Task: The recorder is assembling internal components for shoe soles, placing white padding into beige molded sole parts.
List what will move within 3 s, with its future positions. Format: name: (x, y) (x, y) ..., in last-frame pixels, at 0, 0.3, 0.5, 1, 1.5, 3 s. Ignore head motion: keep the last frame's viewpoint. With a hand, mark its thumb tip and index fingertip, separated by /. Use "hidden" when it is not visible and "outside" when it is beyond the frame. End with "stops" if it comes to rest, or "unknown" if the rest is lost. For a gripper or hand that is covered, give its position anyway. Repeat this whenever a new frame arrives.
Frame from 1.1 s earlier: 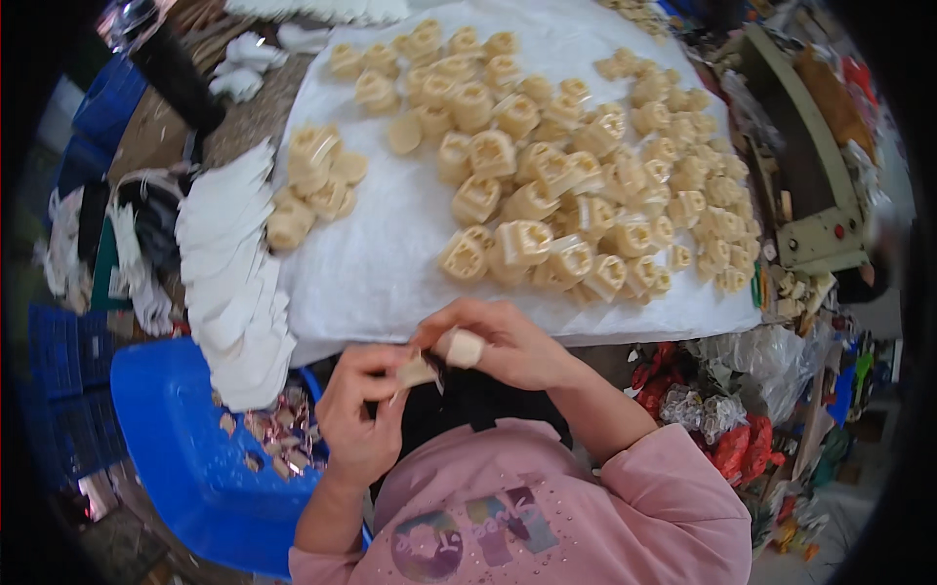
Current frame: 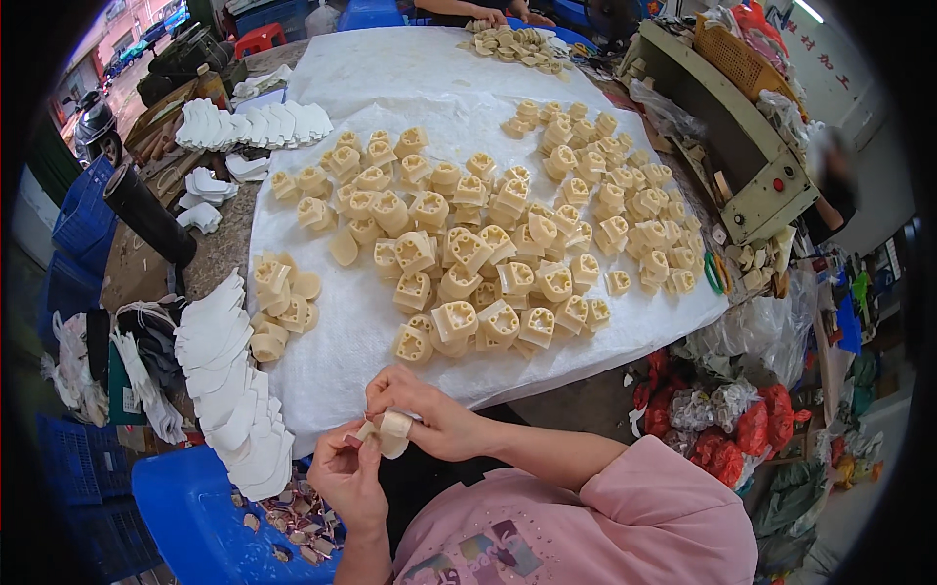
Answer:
beige heel piece with shiny metallic cover: (382, 437) (381, 439) (385, 438) (379, 438) (377, 456) (362, 437)
left hand: (371, 437)/(360, 437) (382, 444)/(374, 441) (377, 439)/(368, 443) (346, 460)/(334, 398) (344, 452)/(340, 407) (400, 457)/(333, 408)
right hand: (382, 427)/(373, 419) (380, 435)/(381, 428) (388, 446)/(380, 432) (388, 450)/(354, 409) (372, 454)/(354, 437) (369, 444)/(364, 422)

